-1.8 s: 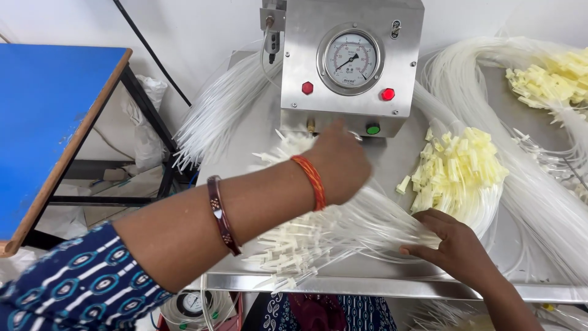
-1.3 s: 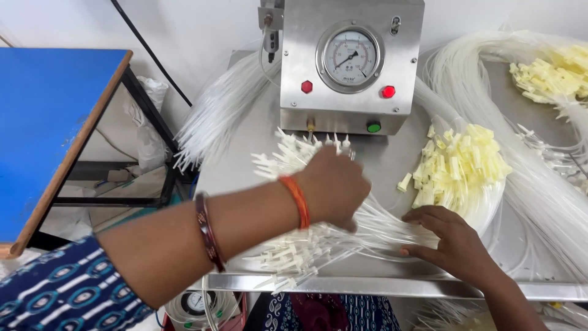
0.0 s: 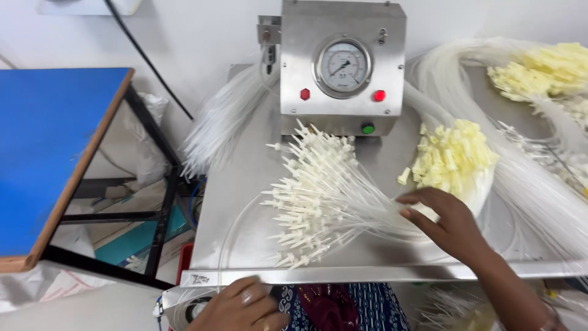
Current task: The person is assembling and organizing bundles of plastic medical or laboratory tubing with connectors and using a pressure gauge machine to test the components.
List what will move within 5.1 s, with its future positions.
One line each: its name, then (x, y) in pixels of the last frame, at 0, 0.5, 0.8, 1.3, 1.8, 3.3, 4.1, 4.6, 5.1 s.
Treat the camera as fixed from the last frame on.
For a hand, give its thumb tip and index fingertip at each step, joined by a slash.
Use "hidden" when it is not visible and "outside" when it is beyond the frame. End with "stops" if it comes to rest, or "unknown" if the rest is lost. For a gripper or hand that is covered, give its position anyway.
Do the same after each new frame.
clear pressure test hose: (231, 230) (257, 230) (272, 234) (237, 211) (244, 209) (253, 225) (254, 228) (255, 227) (269, 229)
clear tube with spiked drip chamber: hidden hidden hidden (311, 271) hidden (353, 279) (356, 279) (357, 280) (345, 315)
left hand: (277, 324)/(281, 316) (331, 322)/(336, 307) (369, 304)/(366, 297) (288, 268)/(295, 258) (270, 232)/(277, 222) (336, 283)/(330, 281) (339, 284)/(333, 279) (334, 285)/(334, 279) (331, 325)/(320, 323)
right hand: (402, 217)/(402, 200) (396, 226)/(400, 210) (326, 221)/(328, 178) (340, 240)/(331, 200) (342, 208)/(332, 179) unknown

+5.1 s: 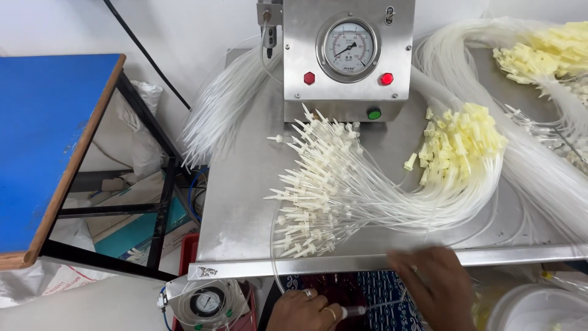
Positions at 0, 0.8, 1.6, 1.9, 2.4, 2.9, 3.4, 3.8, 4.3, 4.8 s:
clear pressure test hose: (273, 225) (265, 224) (253, 218) (259, 221) (259, 223) (259, 216) (278, 225) (264, 224) (264, 223) (259, 217)
clear tube with spiked drip chamber: hidden (383, 291) (361, 280) (370, 276) (370, 281) (367, 285) (373, 317) (358, 315) (358, 315) hidden
clear tube with spiked drip chamber: hidden hidden hidden hidden hidden hidden hidden (381, 293) (365, 298) (369, 277)
left hand: (340, 320)/(328, 318) (339, 308)/(338, 293) (333, 284)/(333, 277) (349, 279)/(345, 273) (352, 281)/(344, 281) (344, 290)/(340, 283) (352, 323)/(346, 321) (336, 306)/(335, 293) (339, 304)/(339, 295) (348, 278)/(343, 273)
right hand: (395, 265)/(395, 253) (378, 308)/(373, 285) (413, 288)/(417, 287) (423, 275)/(419, 259) (428, 284)/(420, 264) (421, 261)/(421, 245) (353, 262)/(351, 248) (381, 297)/(376, 282) (381, 303)/(380, 294) (431, 269)/(424, 258)

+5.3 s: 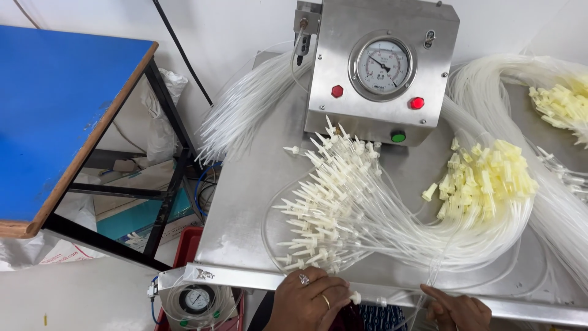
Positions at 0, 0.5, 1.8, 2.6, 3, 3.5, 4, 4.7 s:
clear pressure test hose: (264, 227) (277, 238) (267, 240) (256, 216) (257, 221) (261, 226) (274, 235) (263, 230)
clear tube with spiked drip chamber: (370, 299) outside outside hidden hidden hidden hidden hidden
clear tube with spiked drip chamber: hidden hidden (385, 314) (371, 292) (374, 296) (375, 295) outside hidden
left hand: (350, 300)/(345, 295) outside (343, 322)/(341, 309) (346, 292)/(344, 287) (354, 295)/(347, 292) (351, 298)/(349, 294) outside (338, 318)/(338, 304)
right hand: (432, 295)/(429, 285) (395, 245)/(402, 236) (396, 318)/(396, 301) (412, 295)/(411, 296) (418, 291)/(419, 297) (422, 296)/(417, 292) (385, 253)/(389, 243) (373, 322)/(365, 300)

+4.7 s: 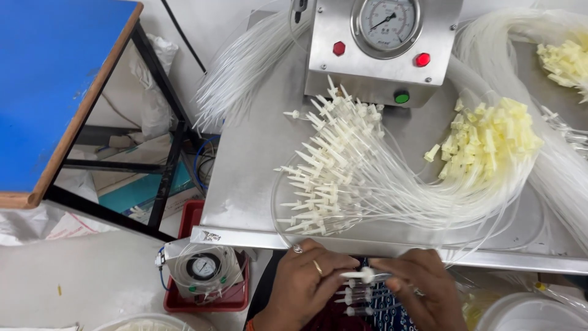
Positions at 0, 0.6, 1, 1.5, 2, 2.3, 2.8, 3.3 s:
clear tube with spiked drip chamber: (380, 275) (384, 275) (374, 265) (379, 265) (378, 262) (374, 281) hidden hidden
clear tube with spiked drip chamber: hidden hidden hidden hidden hidden hidden (359, 284) (386, 282)
left hand: (349, 279)/(348, 265) (350, 278)/(353, 267) (344, 264)/(346, 258) (360, 263)/(354, 260) (355, 264)/(354, 260) (351, 280)/(349, 275) (357, 309)/(347, 299) (350, 286)/(347, 275)
right hand: (383, 281)/(374, 262) (389, 274)/(388, 267) (414, 268)/(419, 268) (427, 264)/(419, 258) (430, 263)/(418, 256) (419, 230)/(419, 219) (373, 281)/(368, 253) (388, 286)/(384, 273)

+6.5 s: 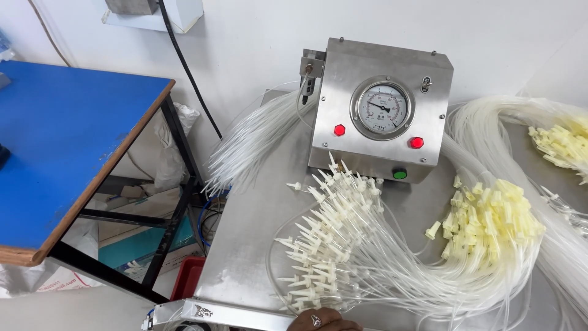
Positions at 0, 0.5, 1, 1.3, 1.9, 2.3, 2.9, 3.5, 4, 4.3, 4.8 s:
clear pressure test hose: (268, 257) (269, 261) (279, 262) (267, 262) (276, 264) (271, 265) (270, 255) (261, 258) (263, 259) (279, 264) (284, 269)
left hand: outside/(354, 328) outside/(359, 329) outside outside outside outside/(341, 327) outside outside outside outside outside

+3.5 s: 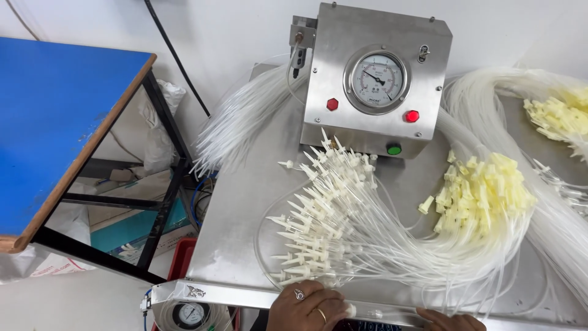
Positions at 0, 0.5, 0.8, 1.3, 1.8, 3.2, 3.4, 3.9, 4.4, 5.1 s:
clear pressure test hose: (256, 237) (258, 238) (274, 243) (280, 248) (271, 244) (256, 238) (255, 239) (262, 245) (263, 251) (289, 280)
clear tube with spiked drip chamber: (366, 312) (367, 312) outside outside hidden hidden hidden hidden hidden hidden
clear tube with spiked drip chamber: hidden hidden hidden hidden outside (366, 315) (366, 314) outside outside outside
left hand: (346, 313)/(340, 308) (350, 314)/(342, 311) outside outside outside/(344, 328) (347, 314)/(340, 308) (348, 315)/(342, 308) (348, 330)/(342, 327) outside outside
right hand: (434, 318)/(426, 311) (431, 324)/(424, 310) outside/(453, 320) (385, 271)/(389, 264) outside/(378, 316) (424, 328)/(418, 309) (424, 326)/(418, 308) (430, 281)/(429, 271) (370, 298)/(374, 265) (388, 309)/(386, 301)

